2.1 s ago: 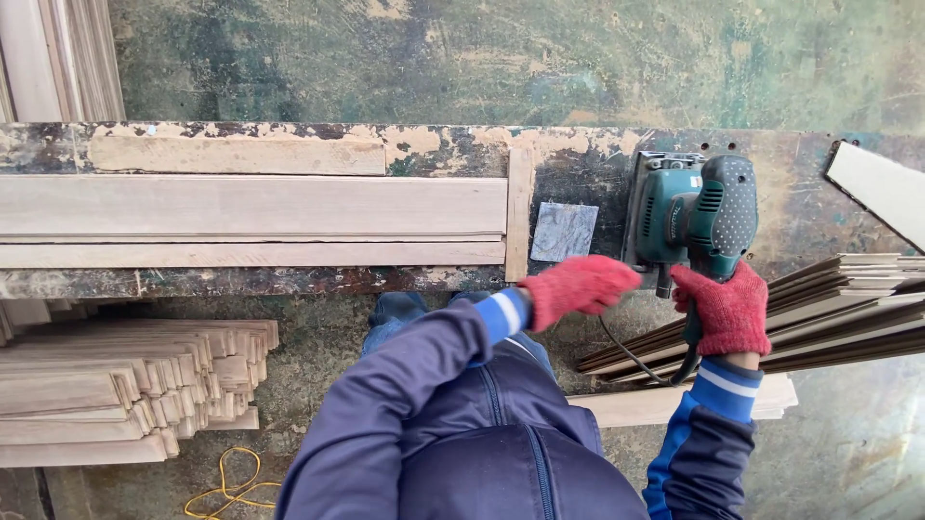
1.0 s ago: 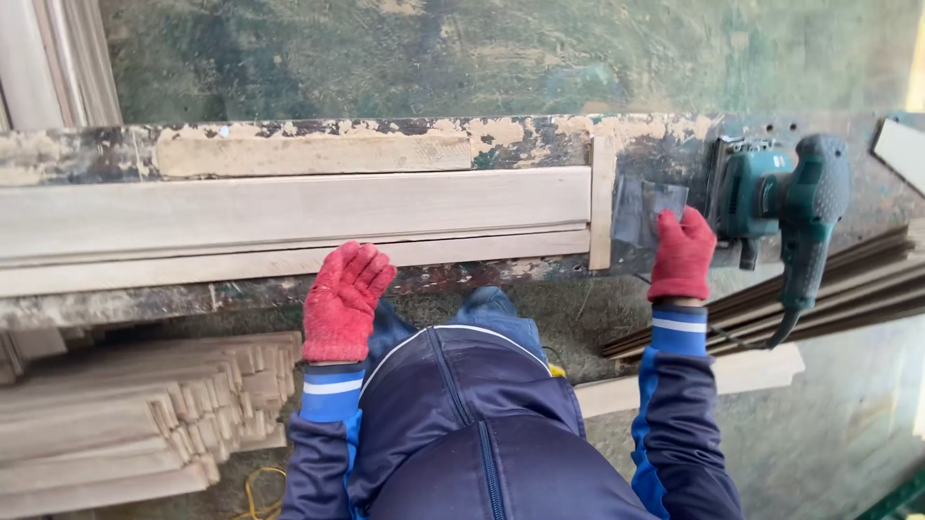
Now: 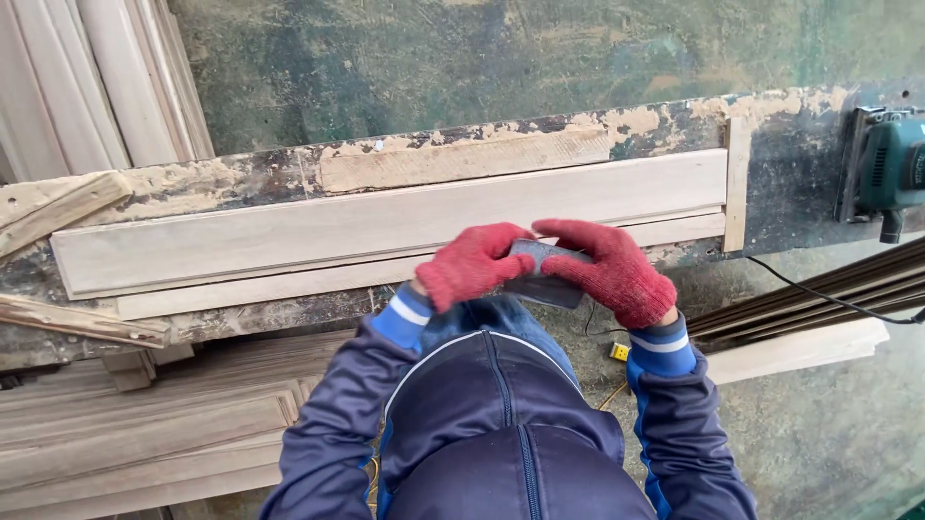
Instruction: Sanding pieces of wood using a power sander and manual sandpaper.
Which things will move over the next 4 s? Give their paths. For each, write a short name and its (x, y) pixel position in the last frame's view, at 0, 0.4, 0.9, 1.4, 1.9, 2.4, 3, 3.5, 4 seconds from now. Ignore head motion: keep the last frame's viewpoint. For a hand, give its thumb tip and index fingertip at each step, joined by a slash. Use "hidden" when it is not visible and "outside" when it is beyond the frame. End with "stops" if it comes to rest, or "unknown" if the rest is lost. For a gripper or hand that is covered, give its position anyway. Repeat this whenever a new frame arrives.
blue-grey sandpaper piece: (546, 273) (568, 236) (456, 235) (485, 220) (528, 217) (549, 209) (474, 224) (581, 196) (566, 196)
left hand: (532, 262)/(524, 221) (529, 236)/(521, 231) (355, 190)/(298, 161) (355, 195)/(300, 161) (356, 192)/(299, 161) (353, 193)/(294, 161) (350, 185)/(297, 159) stops
right hand: (545, 268)/(546, 223) (588, 232)/(587, 216) (444, 270)/(444, 217) (465, 248)/(468, 201) (500, 238)/(508, 197) (515, 231)/(524, 192) (456, 256)/(446, 217) (559, 233)/(553, 204) (542, 232)/(535, 206)

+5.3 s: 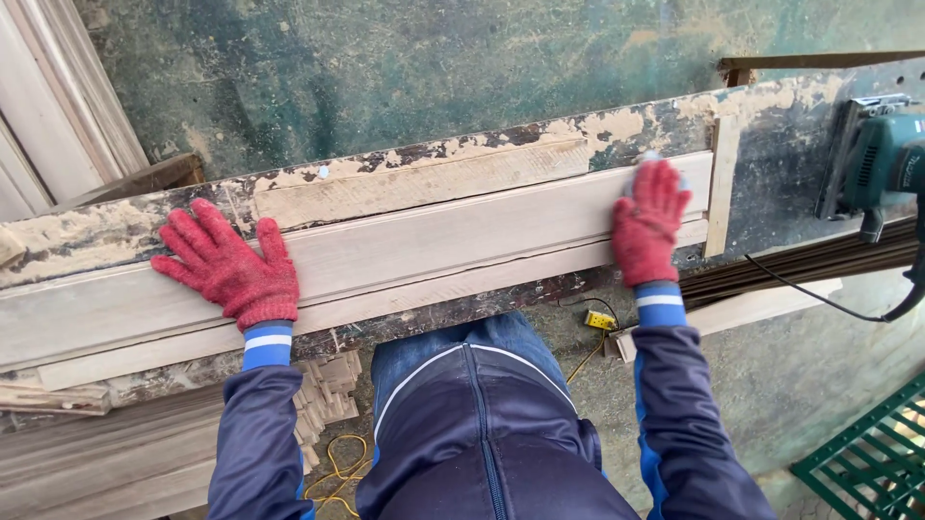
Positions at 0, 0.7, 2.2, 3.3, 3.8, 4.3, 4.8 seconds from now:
blue-grey sandpaper piece: (653, 185) (653, 185) (597, 161) (477, 219) (280, 228) (284, 240) (162, 240)
left hand: (269, 220)/(197, 199) (261, 220)/(190, 201) (247, 205)/(175, 184) (244, 175)/(166, 144) (219, 183)/(159, 154) outside outside
right hand: (608, 200)/(634, 163) (619, 200)/(644, 167) (556, 182)/(589, 138) (445, 272)/(439, 219) (269, 280)/(256, 233) (267, 291)/(262, 236) (158, 301)/(142, 244)

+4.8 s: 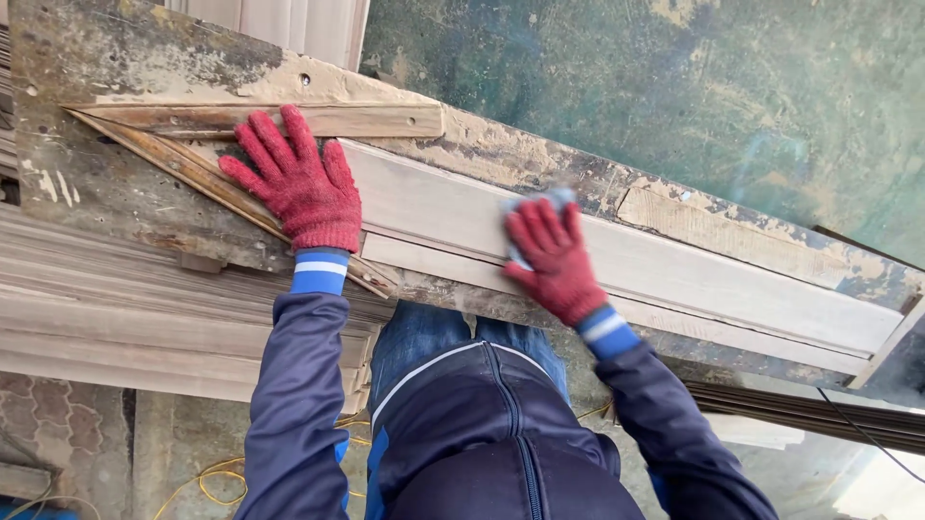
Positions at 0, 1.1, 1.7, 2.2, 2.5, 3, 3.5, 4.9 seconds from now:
blue-grey sandpaper piece: (539, 224) (501, 233) (605, 263) (615, 216) (639, 219) (684, 259) (674, 264) (809, 295)
left hand: (339, 143)/(288, 107) (321, 135)/(273, 100) (322, 137)/(274, 101) (313, 142)/(263, 105) (312, 141)/(264, 104) (306, 146)/(259, 111) (324, 148)/(272, 110) (564, 176)/(534, 144)
right hand: (500, 274)/(508, 218) (470, 281)/(469, 231) (553, 288)/(568, 246) (565, 238)/(590, 197) (591, 233)/(630, 197) (639, 272)/(663, 239) (636, 275)/(657, 245) (764, 306)/(778, 276)

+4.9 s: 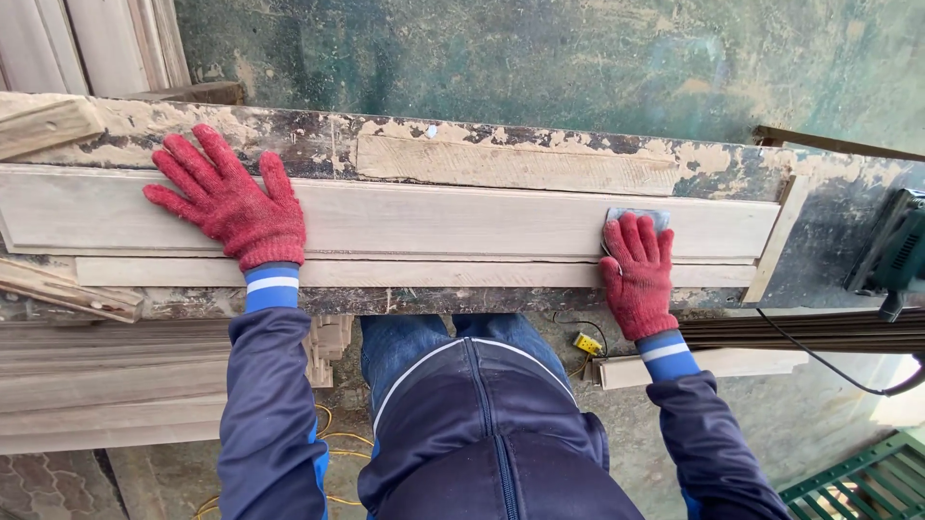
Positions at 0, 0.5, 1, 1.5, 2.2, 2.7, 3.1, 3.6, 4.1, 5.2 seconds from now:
blue-grey sandpaper piece: (636, 234) (416, 196) (450, 205) (511, 215) (406, 220) (666, 203) (582, 214) (454, 222) (543, 221) (630, 239)
left hand: (274, 149)/(200, 120) (281, 144)/(209, 114) (280, 143)/(211, 115) (273, 140)/(203, 110) (265, 141)/(193, 108) (266, 142)/(195, 111) (257, 144)/(189, 110) (298, 150)/(242, 109) (421, 169)/(376, 116) (416, 167)/(375, 111)
right hand: (591, 254)/(601, 216) (402, 247)/(390, 205) (426, 242)/(425, 203) (477, 242)/(480, 203) (393, 270)/(382, 222) (615, 214)/(654, 187) (542, 237)/(551, 200) (438, 261)/(436, 218) (519, 246)/(533, 207) (608, 242)/(624, 213)

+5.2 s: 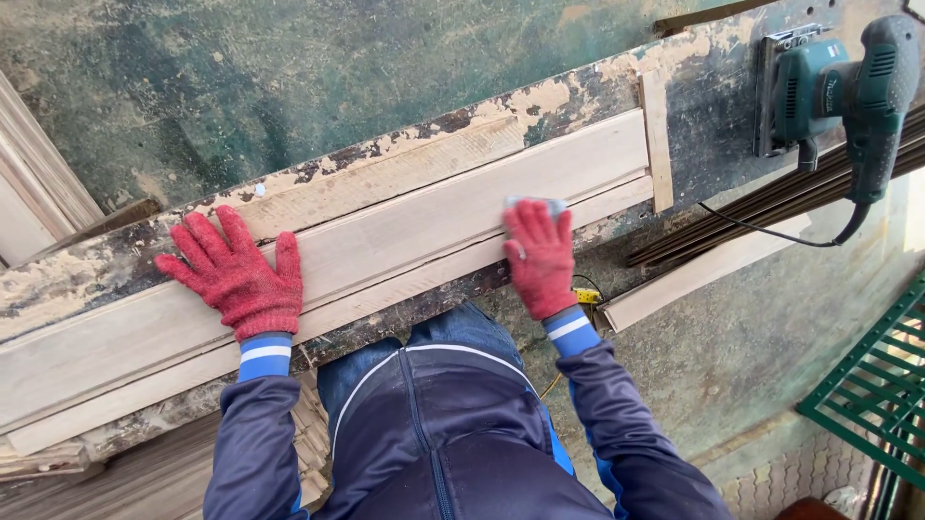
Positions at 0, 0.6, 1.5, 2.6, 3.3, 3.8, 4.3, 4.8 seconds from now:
blue-grey sandpaper piece: (535, 222) (423, 229) (640, 122) (338, 257) (130, 301) (193, 270) (314, 285) (103, 328)
left hand: (291, 231)/(221, 200) (296, 236)/(228, 207) (291, 234)/(224, 206) (175, 269)/(88, 266) (42, 351)/outside (40, 351)/outside (42, 351)/outside (46, 354)/outside
right hand: (514, 232)/(520, 198) (408, 264)/(401, 226) (593, 134)/(613, 106) (345, 326)/(319, 272) (170, 359)/(124, 320) (218, 323)/(174, 287) (323, 335)/(291, 296) (141, 385)/(98, 344)

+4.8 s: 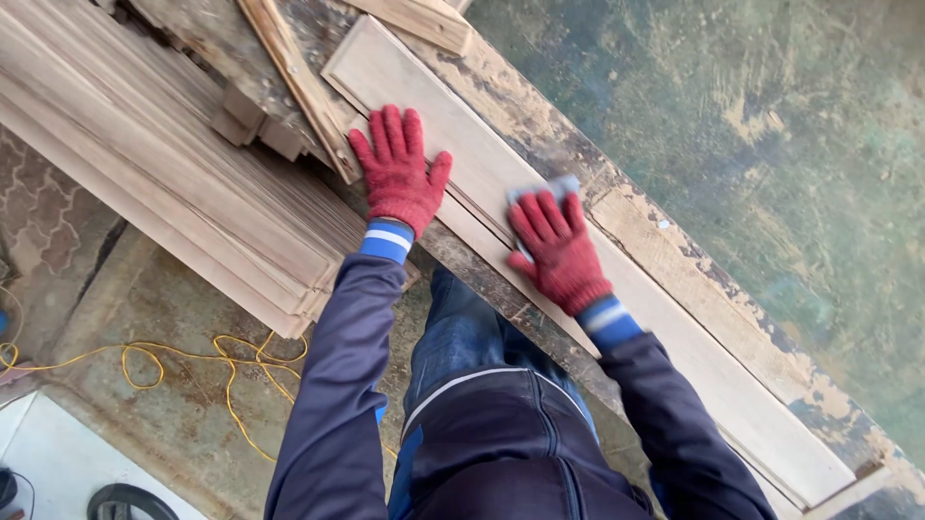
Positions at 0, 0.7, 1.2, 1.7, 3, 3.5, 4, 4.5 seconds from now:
blue-grey sandpaper piece: (543, 209) (458, 158) (603, 324) (593, 296) (593, 296) (542, 290) (535, 309) (523, 284)
long pale grooved wooden plank: (578, 260) (578, 260) (603, 315) (612, 321) (660, 349) (641, 339) (631, 349) (624, 351)
left hand: (446, 157)/(408, 112) (403, 163)/(409, 138) (402, 101)/(403, 94) (398, 86)/(462, 82) (422, 91)/(530, 130) (402, 88)/(509, 119) (407, 100)/(506, 131) (410, 104)/(507, 132)
right hand: (506, 262)/(515, 207) (410, 192)/(435, 152) (561, 313)/(598, 300) (525, 278)/(594, 268) (494, 288)/(574, 251) (428, 306)/(503, 254) (475, 338)/(517, 276) (469, 310)/(499, 260)

